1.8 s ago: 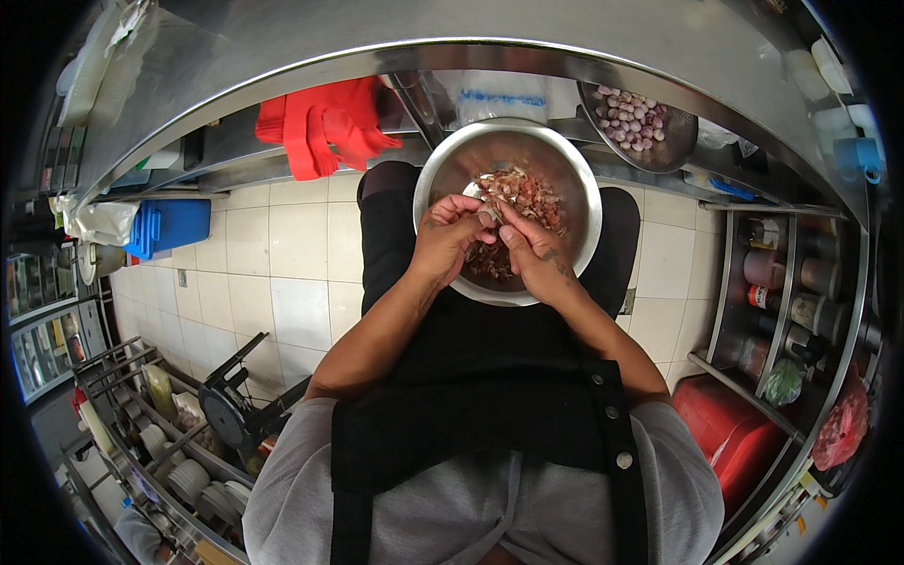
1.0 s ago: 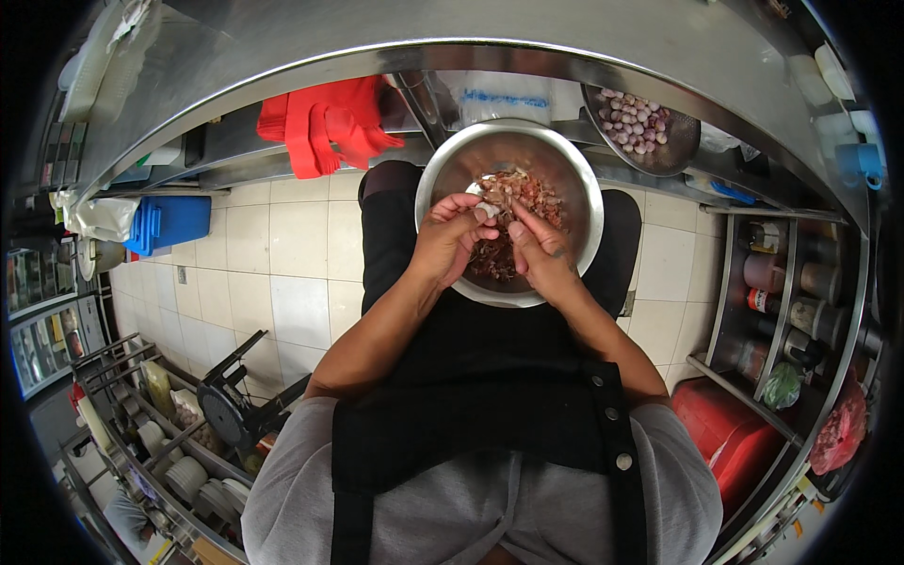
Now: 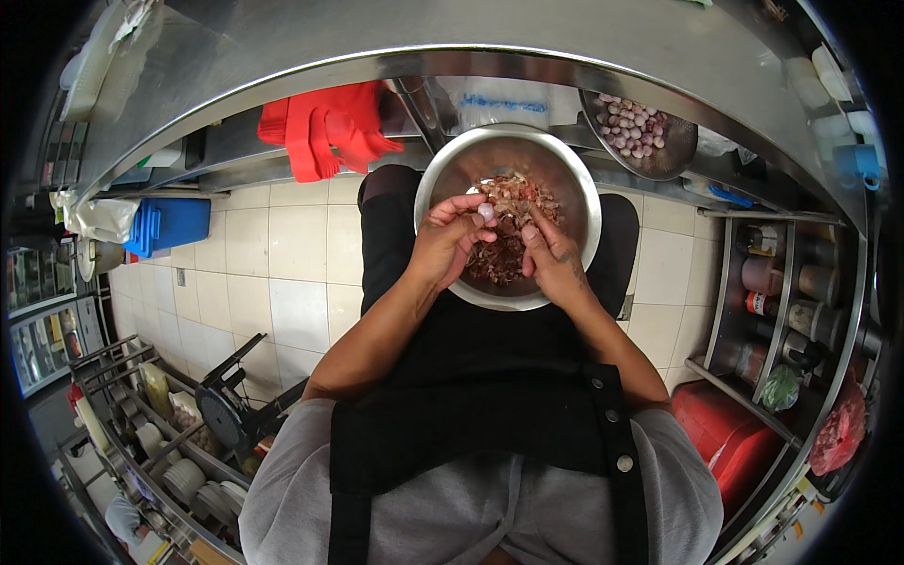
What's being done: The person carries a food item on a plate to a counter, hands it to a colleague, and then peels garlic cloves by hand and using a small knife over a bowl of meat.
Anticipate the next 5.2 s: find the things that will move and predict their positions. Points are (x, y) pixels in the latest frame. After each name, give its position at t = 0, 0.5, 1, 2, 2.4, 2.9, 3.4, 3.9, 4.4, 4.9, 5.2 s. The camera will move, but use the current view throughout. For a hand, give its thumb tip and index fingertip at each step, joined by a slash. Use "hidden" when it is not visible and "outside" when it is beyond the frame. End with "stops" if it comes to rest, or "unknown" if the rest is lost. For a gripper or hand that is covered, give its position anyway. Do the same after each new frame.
small paring knife: (525, 209) (507, 205) (509, 207) (522, 229) (536, 223) hidden hidden hidden (500, 217) (505, 200) (496, 210)
small shallot: (486, 212) (486, 215) (488, 219) (494, 238) (484, 229) (491, 227) hidden hidden hidden hidden hidden
small shallot: hidden hidden hidden hidden (473, 245) (474, 245) (464, 247) (479, 218) (494, 228) (481, 211) (480, 220)
left hand: (479, 216)/(483, 198) (476, 220)/(484, 201) (485, 226)/(488, 209) (488, 240)/(496, 218) (473, 221)/(491, 218) (477, 220)/(486, 221) (481, 240)/(490, 227) (474, 212)/(484, 210) (493, 226)/(489, 214) (475, 210)/(482, 200) (476, 217)/(482, 211)
right hand: (527, 227)/(532, 204) (514, 228)/(508, 206) (514, 229)/(511, 204) (505, 242)/(499, 236) (523, 228)/(519, 229) (512, 241)/(526, 207) (542, 216)/(560, 196) (542, 207)/(546, 184) (510, 237)/(502, 206) (514, 234)/(510, 199) (504, 246)/(502, 206)

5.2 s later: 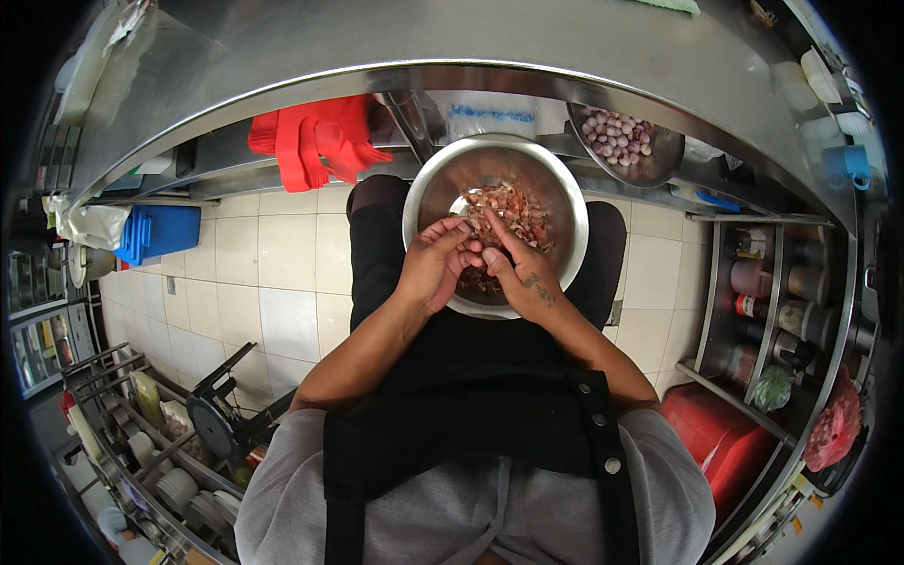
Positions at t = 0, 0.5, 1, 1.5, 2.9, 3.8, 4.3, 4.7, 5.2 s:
right hand: (491, 255)/(490, 216) (486, 251)/(478, 222) (495, 232)/(486, 217) (487, 245)/(478, 217) (491, 246)/(481, 212) (489, 245)/(478, 215) (492, 246)/(481, 216) (493, 244)/(480, 216) (502, 237)/(494, 211)

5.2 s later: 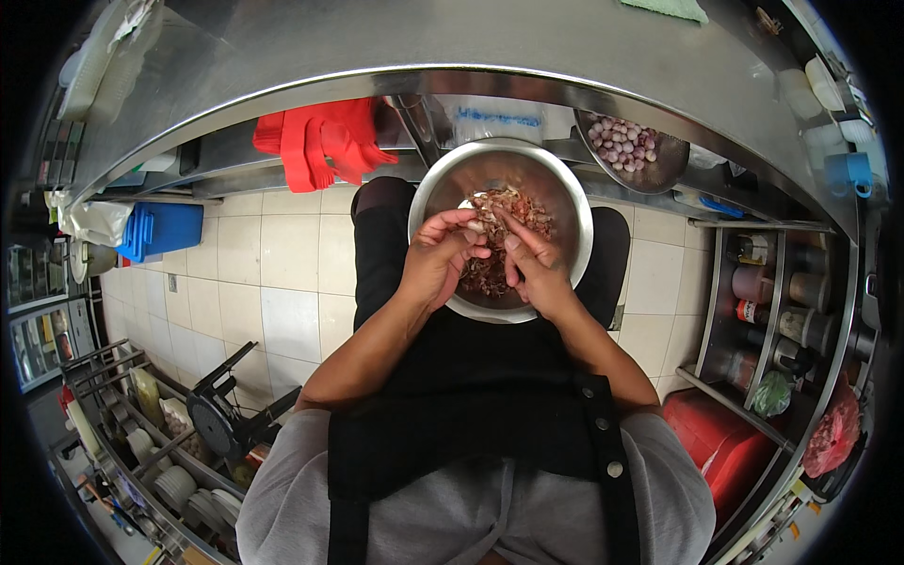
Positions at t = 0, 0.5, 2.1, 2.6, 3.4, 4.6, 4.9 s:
small paring knife: (500, 222) (484, 225) (481, 224) (484, 228) (482, 229) (520, 246) (527, 249)
small shallot: (475, 227) (476, 227) (477, 232) (474, 235) (475, 234) (603, 155) hidden
left hand: (470, 230)/(473, 215) (471, 227)/(472, 212) (469, 234)/(471, 222) (465, 234)/(470, 223) (466, 234)/(466, 225) (587, 159)/(588, 151) (513, 147)/(515, 138)
right hand: (508, 241)/(500, 215) (496, 249)/(486, 221) (497, 252)/(487, 221) (498, 254)/(492, 219) (497, 250)/(485, 220) (498, 279)/(509, 277) (524, 261)/(527, 259)

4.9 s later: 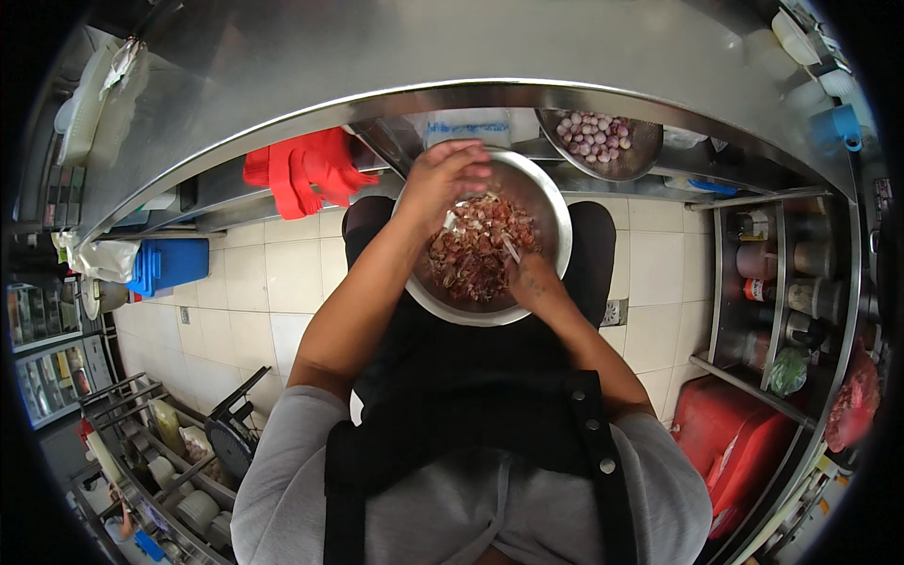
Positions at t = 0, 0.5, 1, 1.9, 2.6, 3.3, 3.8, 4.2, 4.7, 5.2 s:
small paring knife: (511, 251) (505, 242) (516, 231) (507, 219) (500, 217) (499, 205) (505, 208) (488, 208) (468, 225) (464, 229)
shallot with dry stalk: hidden hidden hidden (479, 234) (478, 234) (464, 223) (456, 227) (439, 220) (455, 220) (451, 227)
left hand: (477, 154)/(482, 145) (454, 262)/(451, 256) (463, 253)/(457, 244) (478, 226)/(478, 223) (477, 225)/(479, 223) (457, 226)/(463, 204) (448, 226)/(448, 211) (441, 215)/(435, 204) (446, 216)/(446, 208) (452, 224)/(451, 219)
right hand: (509, 263)/(513, 261) (508, 254)/(514, 248) (503, 242)/(507, 225) (485, 236)/(490, 223) (481, 235)/(484, 227) (478, 221)/(480, 229) (482, 225)/(484, 217) (493, 226)/(492, 202) (476, 242)/(475, 214) (471, 243)/(470, 221)

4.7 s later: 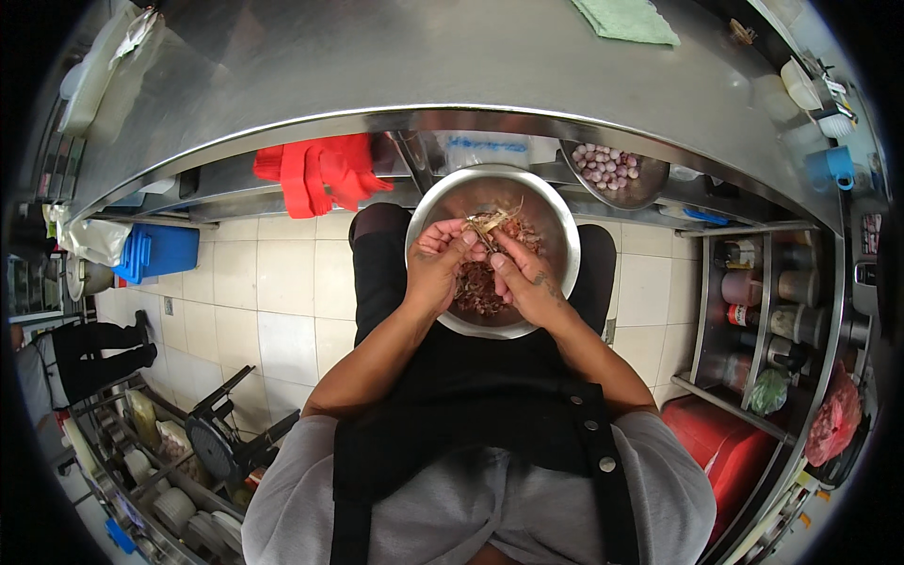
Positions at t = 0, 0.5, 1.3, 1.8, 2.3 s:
small paring knife: (487, 242) (481, 245) (482, 238) (485, 238) (526, 249)
shallot with dry stalk: (476, 236) (470, 242) (469, 235) (465, 230) (452, 233)
left hand: (468, 232)/(467, 224) (472, 240)/(470, 235) (471, 240)/(464, 223) (458, 231)/(463, 216) (449, 229)/(450, 210)
right hand: (496, 259)/(494, 231) (489, 260)/(486, 237) (488, 244)/(480, 231) (491, 240)/(480, 229) (532, 229)/(517, 229)

